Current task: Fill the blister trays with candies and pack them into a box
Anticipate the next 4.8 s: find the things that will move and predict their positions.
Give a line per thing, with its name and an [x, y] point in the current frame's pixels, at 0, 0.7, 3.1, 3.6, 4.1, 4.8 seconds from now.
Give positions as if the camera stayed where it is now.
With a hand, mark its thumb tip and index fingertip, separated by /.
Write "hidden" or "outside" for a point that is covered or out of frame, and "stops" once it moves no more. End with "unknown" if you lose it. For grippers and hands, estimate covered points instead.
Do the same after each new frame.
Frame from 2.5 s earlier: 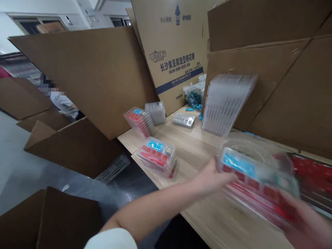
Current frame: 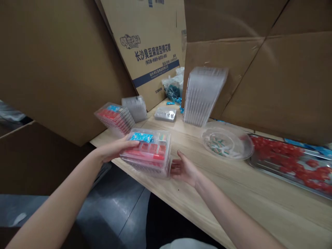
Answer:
stack of filled clear candy trays: [147, 147] [151, 153] hidden [135, 162] [142, 159] [128, 174]
stack of filled clear candy trays: [148, 165] [151, 166] hidden [131, 184] [135, 181] [121, 203]
left hand: [138, 142]/[142, 136] [139, 138]/[138, 130] unknown
right hand: [179, 152]/[171, 161] [178, 143]/[175, 150] [141, 130]/[139, 142] [136, 161]/[138, 165] unknown

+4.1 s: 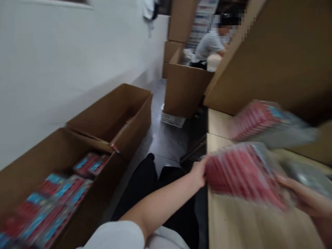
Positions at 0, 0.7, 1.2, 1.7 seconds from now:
stack of filled clear candy trays: [257, 176] [244, 169] [179, 150] [66, 147]
stack of filled clear candy trays: [226, 172] [216, 169] [157, 154] [47, 163]
left hand: [212, 155]/[215, 160] [202, 153]/[210, 163] [149, 143]/[158, 147] unknown

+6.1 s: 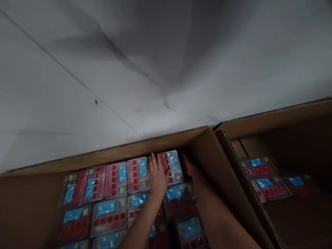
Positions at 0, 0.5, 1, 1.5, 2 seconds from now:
stack of filled clear candy trays: [171, 167] [160, 169] [160, 171] hidden hidden
left hand: [168, 169]/[160, 155] [164, 180]/[163, 163] [164, 185]/[162, 169] unknown

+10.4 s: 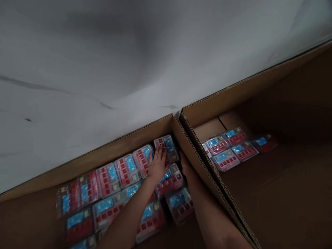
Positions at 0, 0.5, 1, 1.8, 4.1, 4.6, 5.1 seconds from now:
left hand: [169, 163]/[167, 149] [170, 166]/[165, 150] [175, 221]/[172, 199] [186, 227]/[189, 208] outside unknown

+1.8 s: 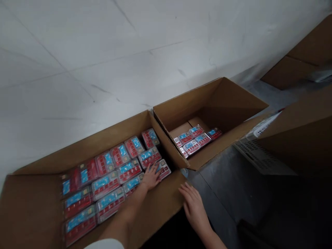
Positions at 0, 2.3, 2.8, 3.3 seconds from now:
left hand: [161, 180]/[163, 169] outside outside outside

